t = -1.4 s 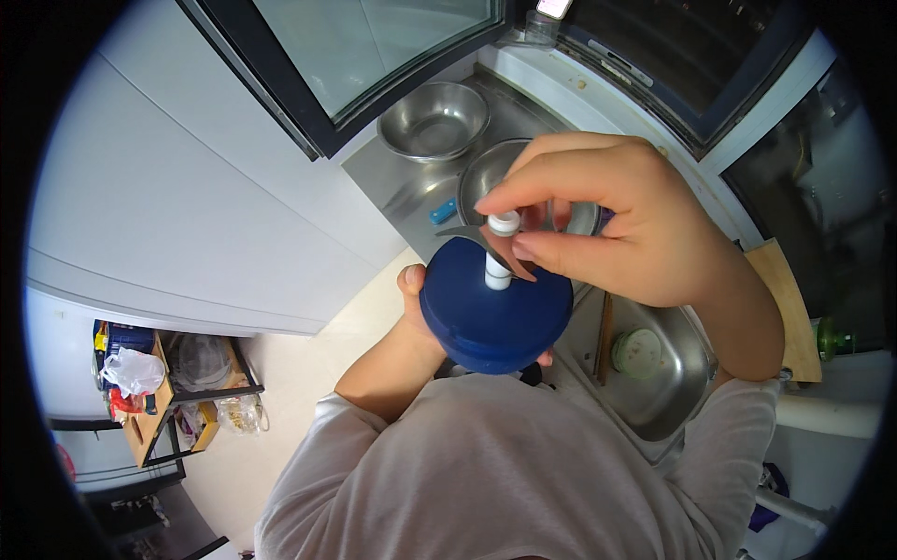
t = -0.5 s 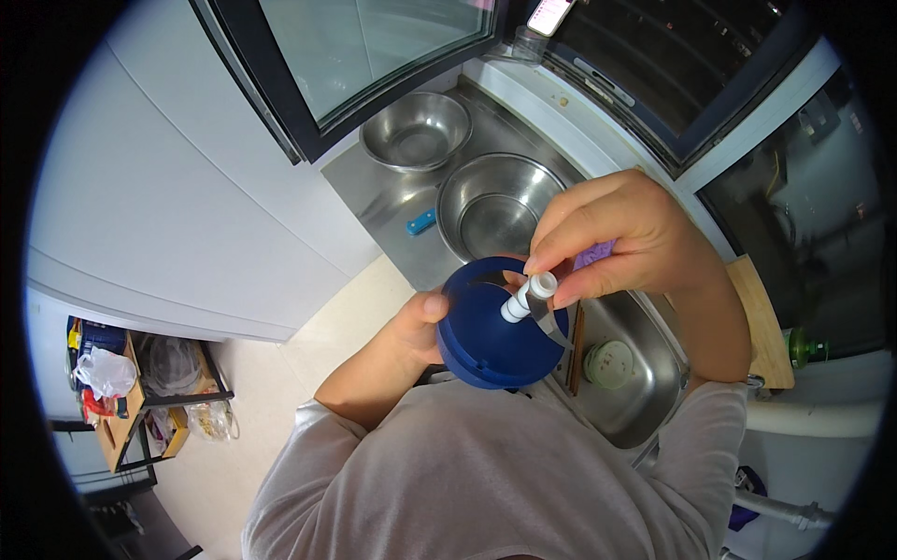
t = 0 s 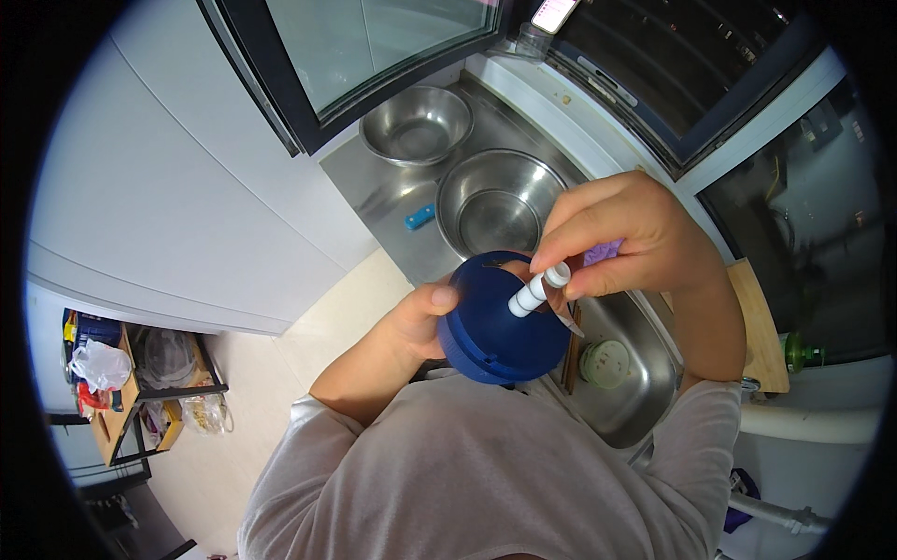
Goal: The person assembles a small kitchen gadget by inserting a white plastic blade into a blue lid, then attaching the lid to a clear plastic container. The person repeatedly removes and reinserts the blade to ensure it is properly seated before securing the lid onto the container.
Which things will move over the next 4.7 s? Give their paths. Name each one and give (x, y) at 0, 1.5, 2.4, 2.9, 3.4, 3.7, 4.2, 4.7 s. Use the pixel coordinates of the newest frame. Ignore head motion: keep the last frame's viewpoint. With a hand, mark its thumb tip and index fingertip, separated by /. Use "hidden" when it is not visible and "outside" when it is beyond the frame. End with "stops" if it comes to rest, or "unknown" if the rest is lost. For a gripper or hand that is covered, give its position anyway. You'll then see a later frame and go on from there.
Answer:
blue domed chopper motor housing: (482, 358) (475, 268) (478, 238) (470, 238) (460, 239) (463, 240) (479, 242) (489, 229)
round blue lid with center hole: (507, 314) (513, 271) (502, 246) (499, 240) (509, 240) (510, 240) (522, 241) (528, 239)
white shaft with metal blades: (540, 290) (545, 263) (532, 249) (578, 247) (544, 243) (544, 245) (554, 245) (546, 252)
left hand: (426, 291)/(530, 268) (513, 313)/(507, 221) (507, 277)/(502, 220) (489, 312)/(471, 177) (508, 305)/(487, 189) (512, 301)/(491, 192) (521, 295)/(508, 194) (521, 291)/(480, 202)
right hand: (567, 295)/(540, 263) (555, 267)/(562, 261) (550, 229)/(548, 256) (587, 254)/(595, 250) (546, 264)/(566, 246) (543, 267)/(565, 247) (553, 260)/(568, 249) (562, 237)/(547, 267)

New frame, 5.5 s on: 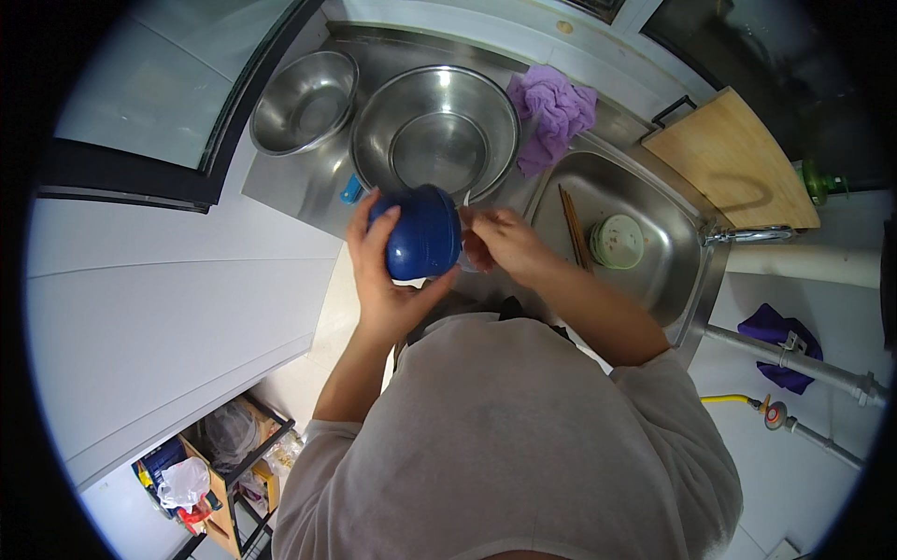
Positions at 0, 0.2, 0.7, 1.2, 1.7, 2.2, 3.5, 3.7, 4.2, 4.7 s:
blue domed chopper motor housing: (412, 235) (439, 250) (454, 246) (472, 239) (487, 244) (497, 249) (417, 242) (409, 243) (418, 240) (416, 239)
white shaft with metal blades: (465, 221) hidden hidden hidden hidden hidden hidden hidden (522, 235) (515, 247)
clear plastic container: (474, 258) (478, 244) (484, 242) (493, 251) hidden hidden (508, 261) stops
left hand: (450, 267)/(397, 207) (462, 275)/(432, 226) (474, 270)/(455, 225) (476, 264)/(485, 221) (491, 271)/(504, 230) (498, 276)/(516, 239) (433, 251)/(407, 214) (422, 251)/(399, 214) (421, 255)/(409, 201) (449, 281)/(403, 181)
right hand: (464, 207)/(458, 241) (475, 240)/(465, 258) (480, 238)/(470, 242) (496, 229)/(478, 236) (507, 225)/(482, 234) (518, 233)/(506, 251) (511, 263)/(509, 261) (513, 263)/(510, 261) (540, 248)/(533, 226) (533, 262)/(530, 239)

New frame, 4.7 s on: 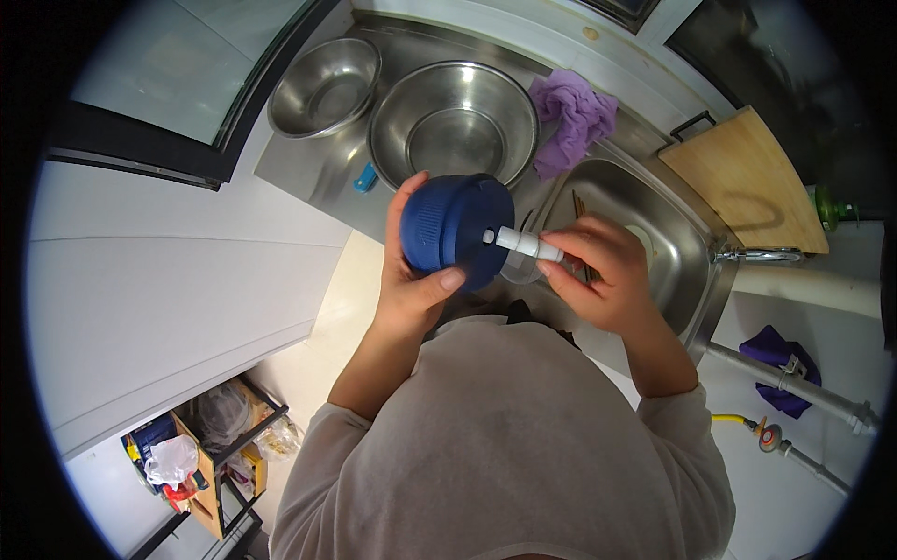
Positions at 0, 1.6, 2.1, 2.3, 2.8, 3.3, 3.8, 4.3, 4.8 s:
blue domed chopper motor housing: (432, 230) (520, 248) (524, 248) (520, 249) (524, 250) (524, 249) (532, 258) (530, 259) (527, 248)
left hand: (463, 274)/(423, 170) (521, 277)/(526, 228) (522, 273)/(509, 212) (521, 280)/(505, 216) (524, 279)/(511, 218) (524, 277)/(513, 217) (531, 286)/(522, 226) (524, 284)/(529, 226) (502, 287)/(486, 213)
right hand: (548, 263)/(547, 239) (527, 269)/(529, 257) (525, 264)/(527, 255) (527, 265)/(529, 254) (526, 266)/(529, 248) (534, 275)/(536, 248) (531, 283)/(546, 239) (520, 293)/(537, 230) (519, 283)/(540, 220)

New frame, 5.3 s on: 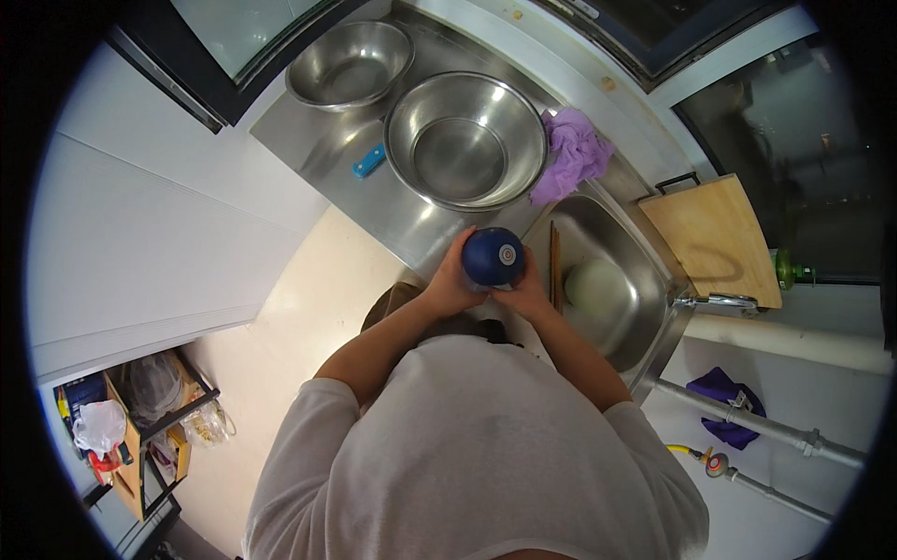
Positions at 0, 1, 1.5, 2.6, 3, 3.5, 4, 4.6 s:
blue domed chopper motor housing: (495, 258) (507, 251) (555, 256) (586, 268) (615, 247) (600, 222) (593, 242) (609, 246)
round blue lid with center hole: hidden (481, 254) (535, 255) (566, 260) (588, 246) (563, 235) (551, 239) (582, 247)
white shaft with metal blades: hidden hidden (481, 260) (468, 258) (526, 253) (518, 280) (529, 306) (406, 248)
left hand: (485, 293)/(473, 225) (476, 295)/(474, 236) (467, 288)/(474, 230) (471, 262)/(470, 256) (518, 269)/(515, 251) (518, 294)/(504, 276) (525, 317)/(518, 298) (408, 255)/(403, 243)
right hand: (489, 292)/(509, 242) (491, 287)/(523, 216) (541, 273)/(552, 242) (587, 284)/(572, 248) (628, 278)/(575, 214) (616, 270)/(569, 187) (552, 306)/(600, 186) (619, 281)/(576, 225)

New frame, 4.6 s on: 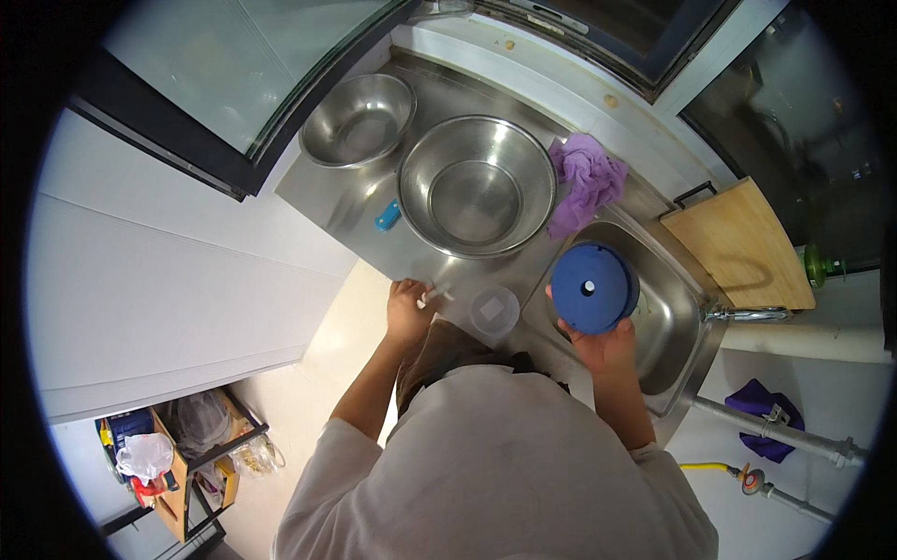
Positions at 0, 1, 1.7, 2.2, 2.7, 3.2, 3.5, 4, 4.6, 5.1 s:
blue domed chopper motor housing: (617, 283) (547, 290) (528, 339) (545, 348) (562, 287) (585, 289) (580, 287) (587, 277) (588, 285) (613, 311)
round blue lid with center hole: (590, 287) (500, 290) (471, 338) (492, 353) (501, 295) (452, 258) (444, 258) (435, 246) (491, 271) (565, 327)
left hand: (435, 300)/(429, 289) (528, 365)/(492, 215) (455, 373)/(492, 258) (503, 402)/(527, 286) (532, 354)/(519, 213) (332, 241)/(467, 154) (325, 234)/(458, 155) (333, 223)/(428, 153) (478, 309)/(473, 174) (594, 385)/(596, 250)
right hand: (626, 320)/(586, 262) (513, 360)/(568, 230) (490, 406)/(541, 302) (506, 407)/(553, 294) (598, 303)/(551, 221) (676, 296)/(582, 220) (673, 286)/(573, 221) (676, 286)/(584, 220) (587, 346)/(607, 213) (612, 399)/(627, 231)

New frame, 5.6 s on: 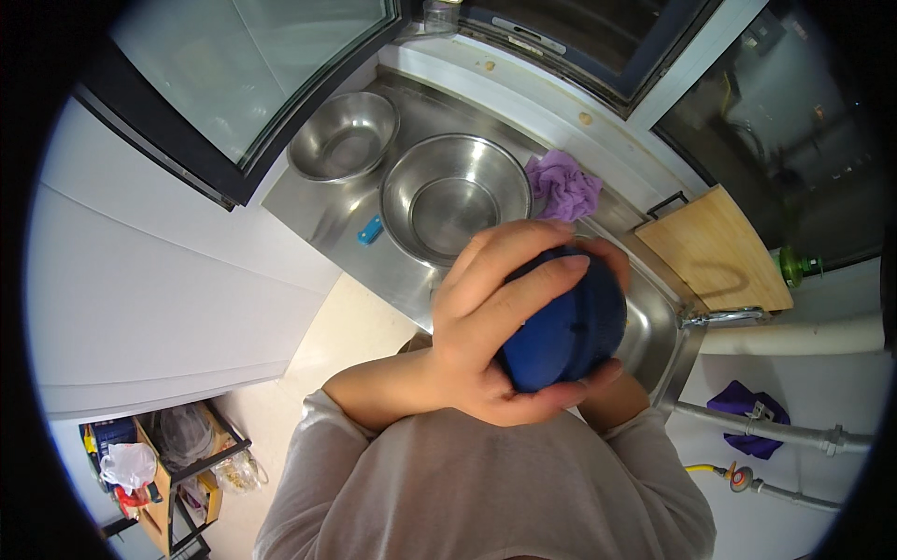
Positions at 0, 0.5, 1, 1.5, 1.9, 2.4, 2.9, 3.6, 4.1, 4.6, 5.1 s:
blue domed chopper motor housing: (589, 311) (571, 302) (524, 290) (510, 249) (508, 248) (523, 254) (534, 267) (537, 255) (524, 259) (511, 262) (513, 307)
round blue lid with center hole: (541, 326) (526, 322) (475, 276) (469, 239) (467, 237) (478, 246) (488, 269) (508, 271) (506, 288) (508, 302) (514, 348)
left hand: (574, 402)/(570, 252) (566, 394)/(552, 272) (455, 331)/(479, 192) (451, 232)/(479, 173) (447, 200)/(476, 178) (486, 254)/(476, 181) (520, 310)/(496, 206) (524, 296)/(509, 208) (479, 287)/(497, 262) (481, 297)/(487, 255) (497, 360)/(479, 272)
right hand: (598, 405)/(584, 241) (590, 348)/(539, 228) (513, 371)/(530, 223) (538, 257)/(500, 232) (485, 284)/(519, 195) (489, 293)/(534, 200) (522, 270)/(516, 211) (518, 273)/(514, 222) (525, 299)/(519, 242) (521, 311)/(530, 250) (519, 362)/(528, 267)

